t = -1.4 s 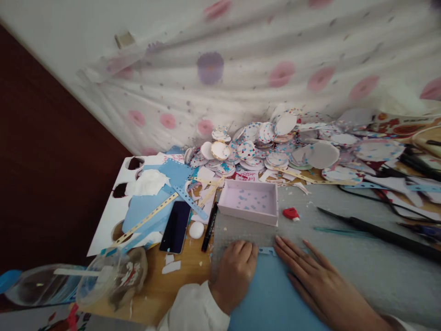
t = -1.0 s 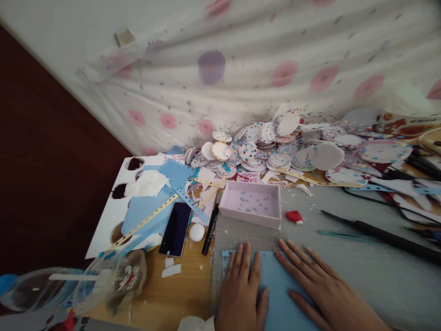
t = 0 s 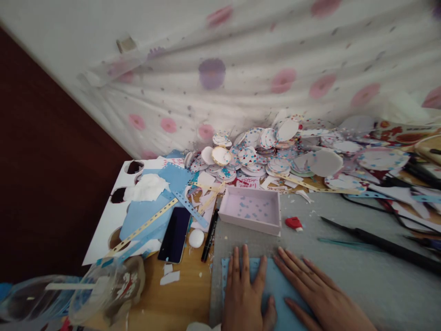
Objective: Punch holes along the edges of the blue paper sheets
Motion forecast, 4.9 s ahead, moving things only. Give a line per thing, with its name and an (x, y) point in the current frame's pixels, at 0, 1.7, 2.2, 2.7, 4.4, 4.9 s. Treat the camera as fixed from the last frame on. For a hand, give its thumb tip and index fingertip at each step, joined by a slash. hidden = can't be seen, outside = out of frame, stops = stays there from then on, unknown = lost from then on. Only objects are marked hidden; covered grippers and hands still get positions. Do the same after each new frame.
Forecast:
blue paper sheet with punched edges: (278, 303) (248, 301) (249, 302) (248, 298) (258, 305) (258, 305)
long black knife: (385, 244) hidden hidden (330, 307) hidden (398, 259)
narrow punched blue paper strip: (256, 263) (276, 273) (275, 276) (272, 271) (229, 248) hidden
left hand: (265, 297)/(264, 258) (276, 270)/(246, 239) (279, 274)/(248, 241) (282, 275)/(249, 241) (218, 238)/(219, 243) unknown

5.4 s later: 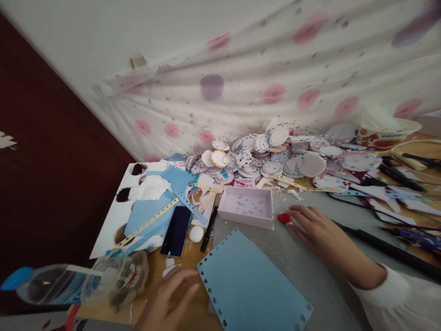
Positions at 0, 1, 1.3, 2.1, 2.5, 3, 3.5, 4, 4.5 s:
blue paper sheet with punched edges: (252, 285) (260, 293) (278, 293) (277, 302) (298, 290) (301, 298) (302, 300) (305, 300) (301, 301)
small red craft punch: (284, 219) (307, 235) (320, 245) (304, 253) (290, 250) (278, 248) (276, 246) (274, 252) (270, 250)
left hand: (204, 275)/(208, 268) (210, 275)/(210, 270) (243, 263)/(245, 245) (248, 279)/(242, 269) (257, 260)/(259, 269) (260, 266)/(267, 274) (261, 268)/(267, 278) (262, 267)/(267, 282) (261, 266)/(261, 266)

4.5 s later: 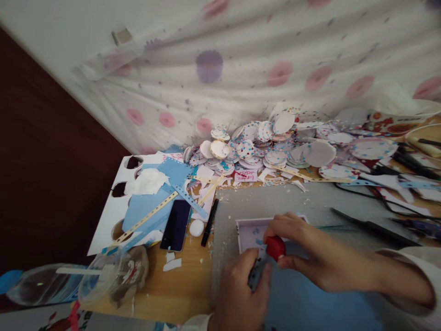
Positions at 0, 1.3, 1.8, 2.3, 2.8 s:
blue paper sheet with punched edges: (310, 303) (310, 300) (316, 307) (320, 304) (294, 274)
small red craft punch: (275, 247) (278, 241) (283, 252) stops
left hand: (265, 264)/(265, 264) (267, 261)/(261, 274) (264, 260)/(264, 276) (266, 261)/(264, 276) (274, 253)/(279, 258)
right hand: (277, 259)/(277, 258) (280, 253)/(270, 243) (290, 271)/(273, 252) (287, 264)/(275, 247) (293, 271)/(271, 246)

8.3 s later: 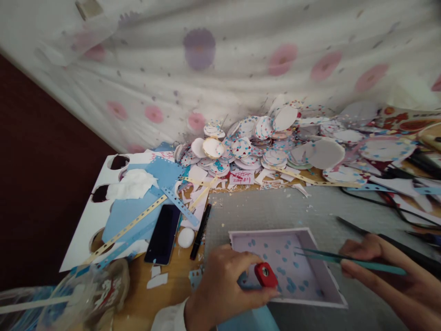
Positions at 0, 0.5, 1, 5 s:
small red craft punch: (266, 276) (284, 294) (272, 281) hidden
teal tweezers: (355, 261) (361, 260) (366, 259) (331, 220)
left hand: (287, 298)/(266, 270) outside/(282, 277) (295, 314)/(275, 270) (178, 226)/(165, 210)

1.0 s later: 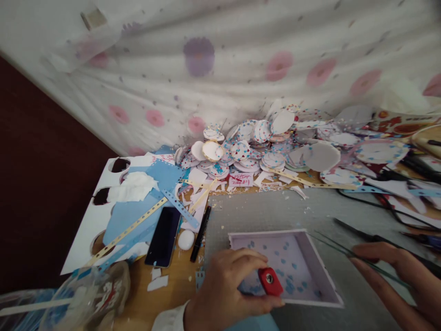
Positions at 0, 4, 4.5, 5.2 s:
blue paper sheet with punched edges: (252, 323) hidden hidden (270, 268)
small red craft punch: (270, 281) hidden hidden (290, 217)
teal tweezers: (362, 259) (326, 223) stops
left hand: (293, 313)/(273, 270) (179, 228)/(165, 213) (246, 270)/(243, 246) (253, 252)/(252, 262)

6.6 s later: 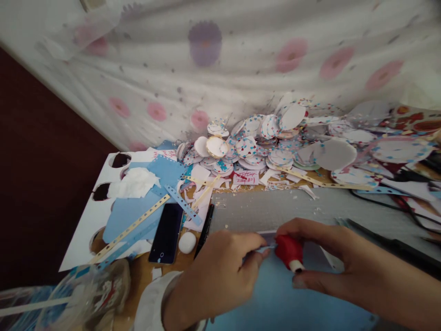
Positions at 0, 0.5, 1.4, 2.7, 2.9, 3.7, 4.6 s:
blue paper sheet with punched edges: (289, 303) (292, 313) (294, 321) (300, 310) (298, 316) (291, 309) (298, 314)
left hand: (267, 251)/(270, 266) (263, 251)/(270, 267) (319, 288)/(281, 268) (315, 327)/(275, 260) (315, 299)/(277, 267) (274, 266)/(265, 264) (312, 284)/(278, 263)
right hand: (284, 276)/(285, 260) (280, 268)/(279, 249) (288, 261)/(286, 260) (286, 267)/(284, 265) (290, 267)/(289, 270) (288, 262)/(288, 263) (295, 264)/(283, 258)

